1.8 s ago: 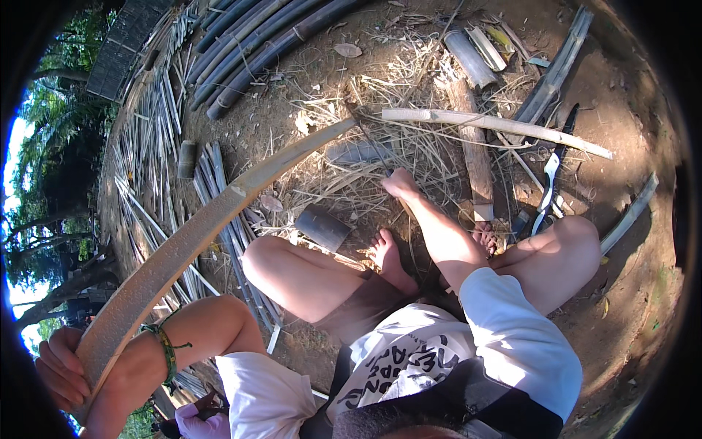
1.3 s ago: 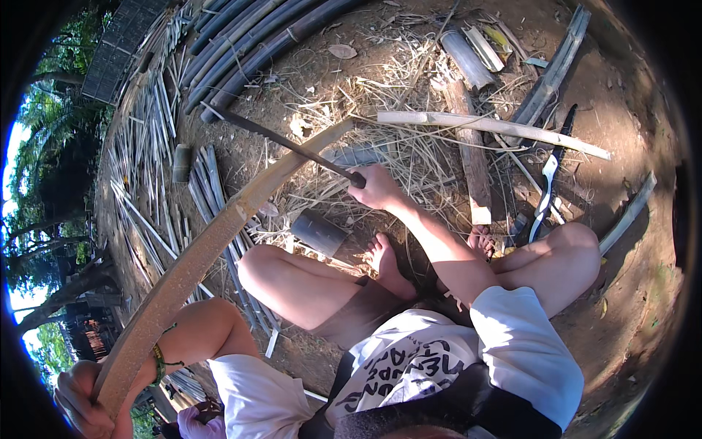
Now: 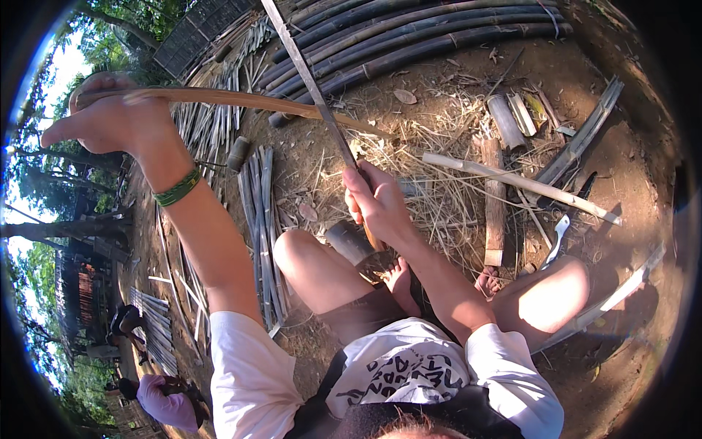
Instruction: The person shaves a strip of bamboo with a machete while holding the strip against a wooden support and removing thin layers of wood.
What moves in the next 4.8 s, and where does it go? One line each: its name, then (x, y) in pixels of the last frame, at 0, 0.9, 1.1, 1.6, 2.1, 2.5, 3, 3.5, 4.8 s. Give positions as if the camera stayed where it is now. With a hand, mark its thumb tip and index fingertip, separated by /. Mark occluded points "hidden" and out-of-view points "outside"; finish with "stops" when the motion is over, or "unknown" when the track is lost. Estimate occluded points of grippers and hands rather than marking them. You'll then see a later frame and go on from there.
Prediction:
long bamboo strip: (247, 100) (281, 180) (289, 183) (291, 177) (296, 183) (253, 190) (254, 147) (249, 134) (260, 91)
machete with wooden handle: (320, 104) (282, 138) (237, 186) (351, 131) (388, 153) (337, 152) (360, 151) (404, 165) (320, 111)
left hand: (46, 154)/(96, 87) (152, 264)/(204, 212) (154, 274)/(206, 217) (155, 275)/(204, 221) (155, 267)/(207, 221) (81, 276)/(118, 247) (72, 182)/(89, 173) (69, 142)/(85, 129) (77, 98)/(130, 55)
right hand: (343, 173)/(348, 190) (336, 228)/(348, 230) (329, 237)/(343, 241) (361, 195)/(369, 215) (392, 176)/(396, 198) (373, 196)/(384, 216) (388, 184)/(392, 201) (405, 175)/(411, 197) (335, 183)/(341, 205)

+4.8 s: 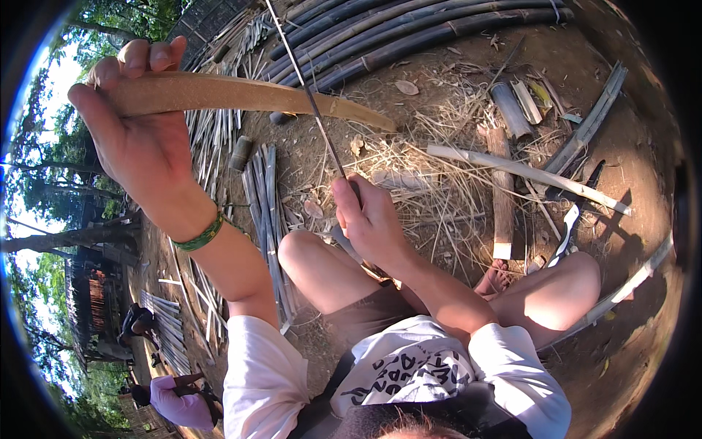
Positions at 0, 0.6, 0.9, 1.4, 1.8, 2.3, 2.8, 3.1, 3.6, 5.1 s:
long bamboo strip: (247, 94) (269, 133) (278, 148) (281, 146) (277, 157) (282, 158) (283, 149) (288, 147) (276, 145) (258, 137)
machete with wooden handle: (315, 110) (228, 150) (231, 153) (330, 134) (374, 145) (314, 146) (338, 133) (363, 132) (407, 149) (372, 145)
left hand: (62, 124)/(110, 73) (64, 203)/(127, 161) (66, 236)/(143, 172) (71, 237)/(133, 189) (72, 263)/(134, 218) (82, 281)/(133, 251) (73, 255)/(122, 240) (80, 241)/(124, 235) (80, 215)/(100, 224) (68, 231)/(92, 158)
right hand: (334, 185)/(342, 206) (292, 228)/(318, 229) (310, 229)/(331, 234) (353, 197)/(364, 215) (380, 194)/(391, 217) (361, 210)/(370, 218) (374, 181)/(383, 196) (385, 167)/(393, 187) (401, 160)/(408, 182) (382, 170)/(388, 193)

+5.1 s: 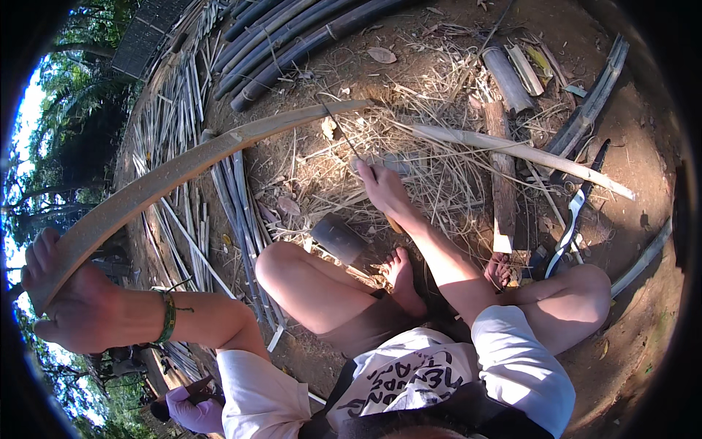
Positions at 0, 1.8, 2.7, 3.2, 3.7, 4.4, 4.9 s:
long bamboo strip: (197, 159) hidden (137, 347) (187, 365) (218, 332) (236, 297) (217, 269)
machete with wooden handle: (344, 134) (296, 224) (221, 177) (146, 260) (228, 174) (155, 282) (351, 161)
left hand: (44, 342)/(30, 261) outside (116, 422)/(102, 328) outside/(140, 378) outside/(150, 397) outside/(150, 399) outside/(126, 372)
right hand: (360, 164)/(369, 188) (192, 176)/(245, 136) (262, 321)/(291, 288) (276, 359)/(295, 331) (320, 272)/(336, 272) (304, 318)/(321, 302) (358, 200)/(368, 218)

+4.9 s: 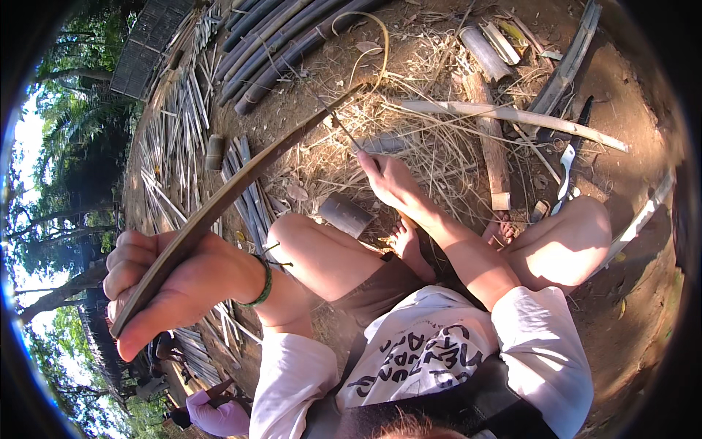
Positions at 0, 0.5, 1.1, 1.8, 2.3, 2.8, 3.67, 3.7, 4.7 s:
long bamboo strip: (236, 185) (242, 165) (232, 146) (217, 135) (209, 129) (199, 133) (233, 170) (231, 169) (237, 167)
machete with wooden handle: (343, 128) (295, 116) (341, 105) (368, 107) (373, 116) (255, 110) (251, 136) (252, 132) (274, 126)
left hand: (137, 364)/(140, 288) (106, 351)/(130, 291) (55, 302)/(76, 256) unknown
right hand: (353, 159)/(365, 179) (336, 157)/(349, 177) (359, 132)/(374, 154) (371, 114)/(382, 137) (378, 123)/(387, 147) (295, 169)/(308, 190) (327, 198)/(338, 212) (325, 203)/(336, 215) (330, 199)/(340, 213)

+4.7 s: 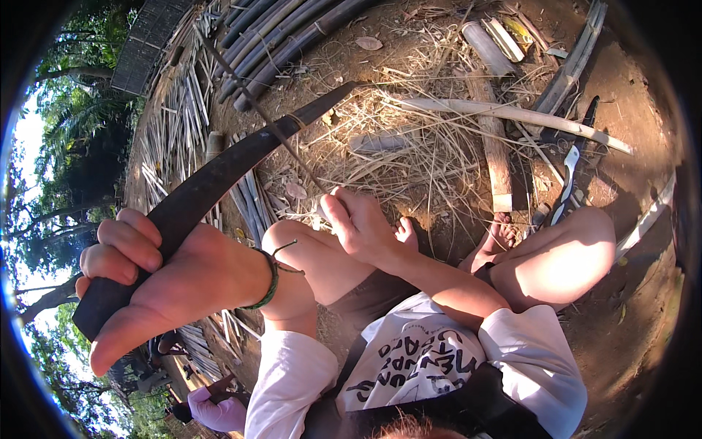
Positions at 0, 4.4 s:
machete with wooden handle: (270, 123) (342, 120)
right hand: (326, 199)/(337, 213) (363, 160)/(374, 178)

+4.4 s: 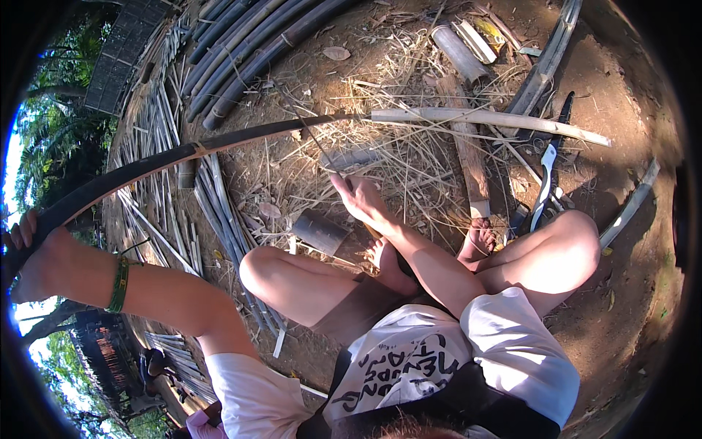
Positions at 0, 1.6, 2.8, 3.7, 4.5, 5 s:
long bamboo strip: hidden (180, 153) (197, 161) (241, 209) (204, 172) (195, 159)
machete with wooden handle: (311, 136) (348, 144) (331, 139) (371, 130) (322, 132) (352, 127)
right hand: (335, 178)/(348, 194) (359, 177)/(349, 192) (361, 176)/(357, 163) (387, 144)/(407, 155) (361, 158)/(381, 173) (367, 152)/(381, 175)

